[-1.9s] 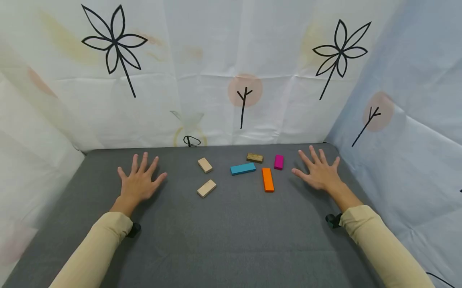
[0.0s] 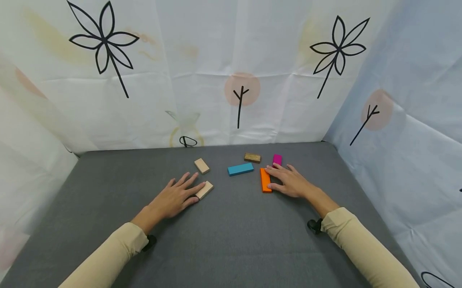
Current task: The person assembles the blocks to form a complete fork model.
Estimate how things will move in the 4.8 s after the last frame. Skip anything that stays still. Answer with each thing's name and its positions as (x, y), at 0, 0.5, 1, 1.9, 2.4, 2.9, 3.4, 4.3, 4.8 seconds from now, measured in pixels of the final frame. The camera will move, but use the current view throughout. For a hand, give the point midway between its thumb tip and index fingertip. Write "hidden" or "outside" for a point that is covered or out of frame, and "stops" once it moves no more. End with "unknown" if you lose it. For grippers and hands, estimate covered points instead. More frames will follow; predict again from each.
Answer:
light wooden block: (204, 190) (206, 196) (218, 204) (230, 213) (235, 216) (236, 217) (240, 218) hidden hidden
orange block: (266, 180) (263, 183) (258, 186) (253, 188) (248, 189) (245, 190) (244, 190) (241, 193) (240, 194)
left hand: (199, 192) (202, 199) (214, 210) (229, 222) (235, 230) (234, 228) (235, 233) unknown
right hand: (267, 178) (264, 183) (259, 185) (253, 188) (249, 188) (245, 189) (244, 192) (241, 196) (241, 196)

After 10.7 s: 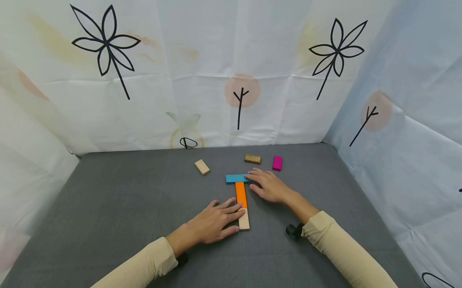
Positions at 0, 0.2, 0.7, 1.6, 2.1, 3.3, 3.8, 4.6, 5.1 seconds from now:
gold-brown block: (253, 159) (253, 159) (252, 159) (248, 159) (243, 162) (239, 167) stops
right hand: (247, 182) (248, 174) (251, 166) (245, 167) (243, 167) (240, 175) (240, 175) (240, 174) (244, 171)

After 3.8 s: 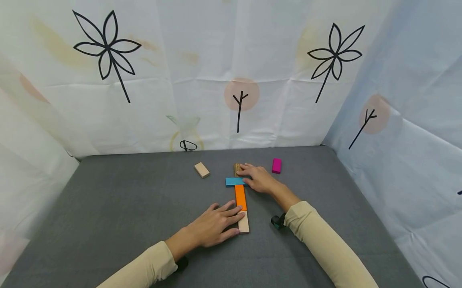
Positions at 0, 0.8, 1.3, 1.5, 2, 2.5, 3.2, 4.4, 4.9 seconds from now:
magenta block: (276, 166) (276, 166) (276, 166) (276, 166) (277, 165) (269, 166) (257, 167) (251, 170) (251, 170)
right hand: (240, 177) (240, 177) (243, 174) (255, 168) (279, 164) (270, 166) (258, 168) (252, 171) (252, 171)

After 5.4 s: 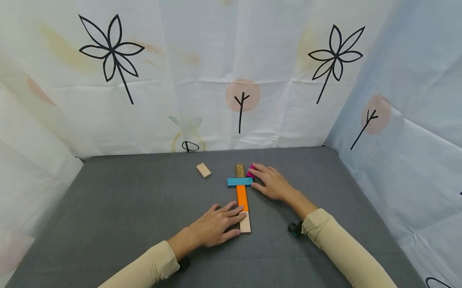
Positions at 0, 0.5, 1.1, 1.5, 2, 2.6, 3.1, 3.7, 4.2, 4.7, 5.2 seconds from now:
light wooden block: (204, 170) (204, 170) (204, 170) (204, 170) (204, 170) (204, 170) (205, 169) (214, 169) (222, 170) (226, 171) (227, 170)
right hand: (249, 179) (242, 192) (241, 192) (241, 193) (241, 194) (240, 198) stops

